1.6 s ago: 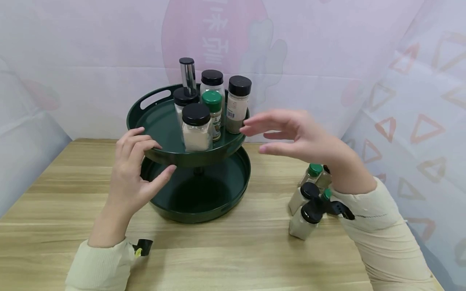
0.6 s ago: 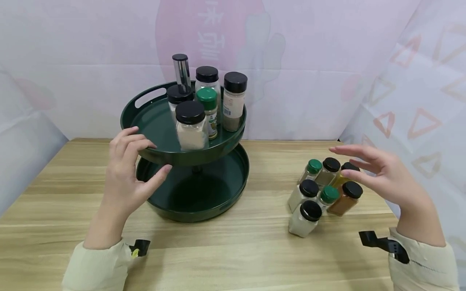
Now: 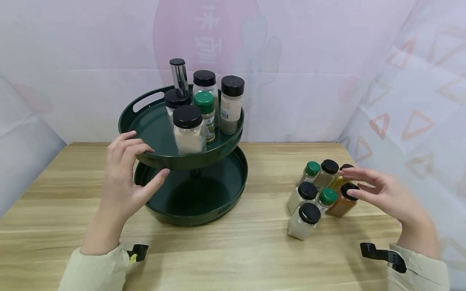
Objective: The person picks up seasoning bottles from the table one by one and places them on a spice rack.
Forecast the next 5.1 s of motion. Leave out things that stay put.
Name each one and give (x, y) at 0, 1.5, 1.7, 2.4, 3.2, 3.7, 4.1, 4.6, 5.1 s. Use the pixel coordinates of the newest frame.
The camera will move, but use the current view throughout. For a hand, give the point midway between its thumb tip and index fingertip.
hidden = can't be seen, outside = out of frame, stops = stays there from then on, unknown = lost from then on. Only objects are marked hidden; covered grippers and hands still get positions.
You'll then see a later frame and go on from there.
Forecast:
black-lidded jar of red-brown spice: (343, 201) (344, 200) (345, 200) (353, 194) (358, 189) (358, 187) (358, 183) (338, 171) (302, 161)
right hand: (339, 180) (336, 201) (336, 201) (346, 194) (350, 185) (351, 185) (351, 181) (332, 173) (293, 160)

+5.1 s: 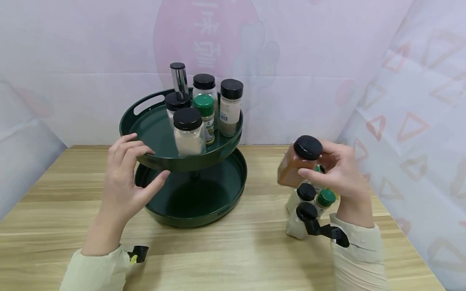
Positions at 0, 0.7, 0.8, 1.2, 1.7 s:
black-lidded jar of red-brown spice: (299, 162) (259, 161) (257, 161) (252, 164) (251, 167)
right hand: (292, 161) (254, 159) (251, 160) (246, 161) (245, 165)

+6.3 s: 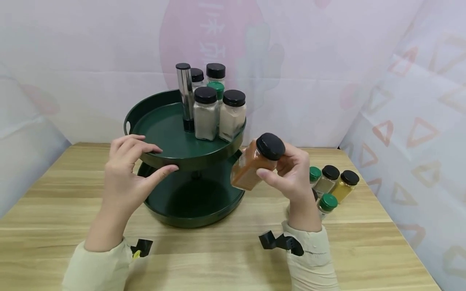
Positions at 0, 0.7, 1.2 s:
black-lidded jar of red-brown spice: hidden (239, 130) (208, 118)

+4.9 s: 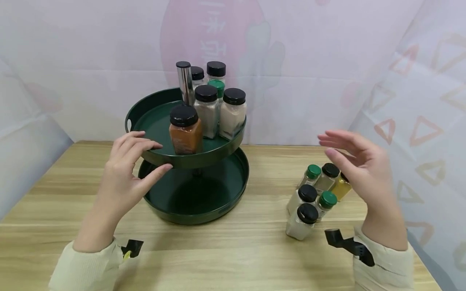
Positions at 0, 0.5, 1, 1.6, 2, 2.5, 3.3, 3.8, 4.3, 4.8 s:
left hand: (159, 158) (158, 159) (159, 157) (156, 154) (135, 155) (146, 180) (158, 204) (155, 208) stops
right hand: (319, 143) (348, 157) (338, 168) (333, 174) (332, 175) (333, 178) (331, 183) stops

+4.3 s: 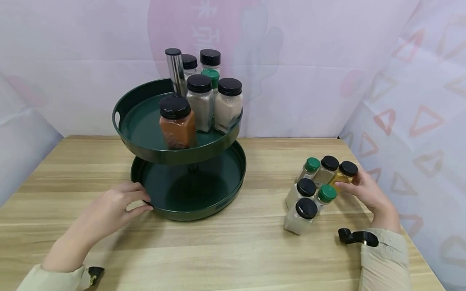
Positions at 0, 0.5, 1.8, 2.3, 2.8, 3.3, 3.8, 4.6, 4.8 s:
black-lidded jar of yellow spice: (342, 176) (343, 176) (351, 172) (353, 164) (324, 159) (289, 161) (246, 169) (218, 168) (216, 168)
right hand: (329, 177) (330, 176) (339, 173) (341, 166) (314, 162) (278, 165) (235, 172) (208, 166) (206, 167)

